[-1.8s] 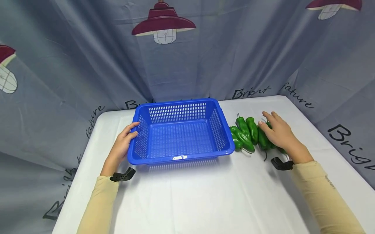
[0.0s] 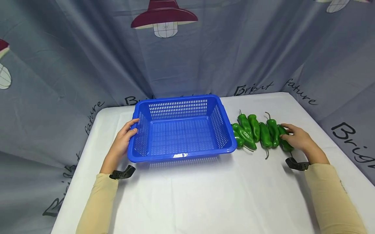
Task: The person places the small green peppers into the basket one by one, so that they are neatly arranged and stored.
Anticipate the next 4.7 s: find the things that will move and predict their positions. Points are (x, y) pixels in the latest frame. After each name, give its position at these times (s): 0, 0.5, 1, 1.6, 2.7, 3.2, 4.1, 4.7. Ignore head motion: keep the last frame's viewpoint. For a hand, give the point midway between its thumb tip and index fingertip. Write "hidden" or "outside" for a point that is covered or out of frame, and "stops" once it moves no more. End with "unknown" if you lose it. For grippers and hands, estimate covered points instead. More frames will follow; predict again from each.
green pepper: (285, 140) (284, 141) (286, 140) (287, 134) (257, 113) (238, 109) (200, 113) (180, 116)
right hand: (288, 129) (287, 130) (290, 129) (289, 124) (263, 104) (245, 100) (204, 103) (183, 107)

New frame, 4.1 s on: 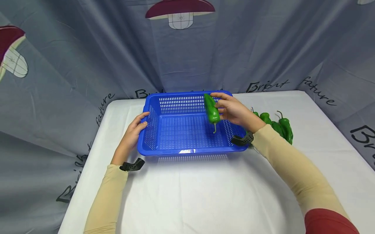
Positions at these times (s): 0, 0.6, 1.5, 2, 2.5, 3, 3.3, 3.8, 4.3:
green pepper: (212, 109) (191, 112) (176, 123) (170, 124) (166, 127) (163, 128) stops
right hand: (217, 100) (195, 103) (179, 114) (173, 116) (169, 119) (169, 120) (169, 119) (179, 108) (218, 90)

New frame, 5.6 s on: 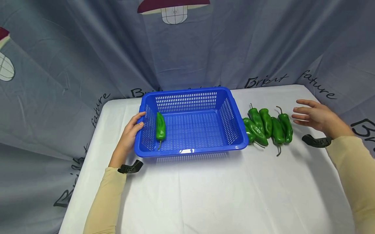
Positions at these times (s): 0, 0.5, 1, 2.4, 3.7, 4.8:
green pepper: (287, 127) (287, 127) hidden (289, 122) (247, 96) (197, 112)
right hand: (298, 103) (295, 114) unknown

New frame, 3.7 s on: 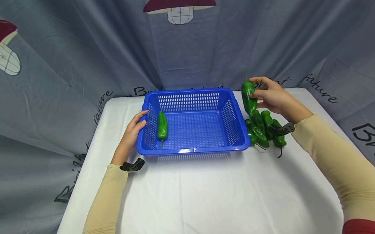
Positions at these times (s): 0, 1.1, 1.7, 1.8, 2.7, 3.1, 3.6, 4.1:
green pepper: (250, 98) (200, 112) (190, 117) (189, 118) (179, 122) (177, 123) (173, 128) (173, 129)
right hand: (253, 87) (201, 103) (191, 108) (190, 109) (180, 114) stops

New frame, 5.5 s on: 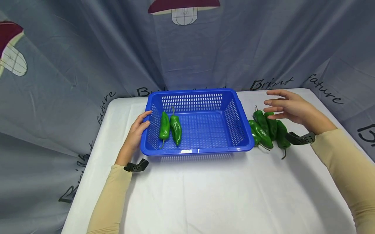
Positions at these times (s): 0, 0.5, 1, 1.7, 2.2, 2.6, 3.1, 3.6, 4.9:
green pepper: (282, 135) (282, 135) (282, 135) (283, 135) (282, 135) (282, 135) (285, 132) (287, 130) (267, 105)
right hand: (269, 97) (292, 109) (294, 119) (289, 124) (286, 126) (285, 125) (290, 122) (293, 120) (273, 93)

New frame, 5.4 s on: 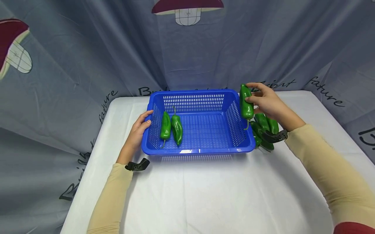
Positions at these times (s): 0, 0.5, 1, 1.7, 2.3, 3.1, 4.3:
green pepper: (247, 102) (220, 105) (204, 110) (193, 117) (191, 122) (188, 125) (187, 127)
right hand: (250, 90) (222, 94) (205, 100) (194, 107) (191, 112) (189, 116) (201, 109)

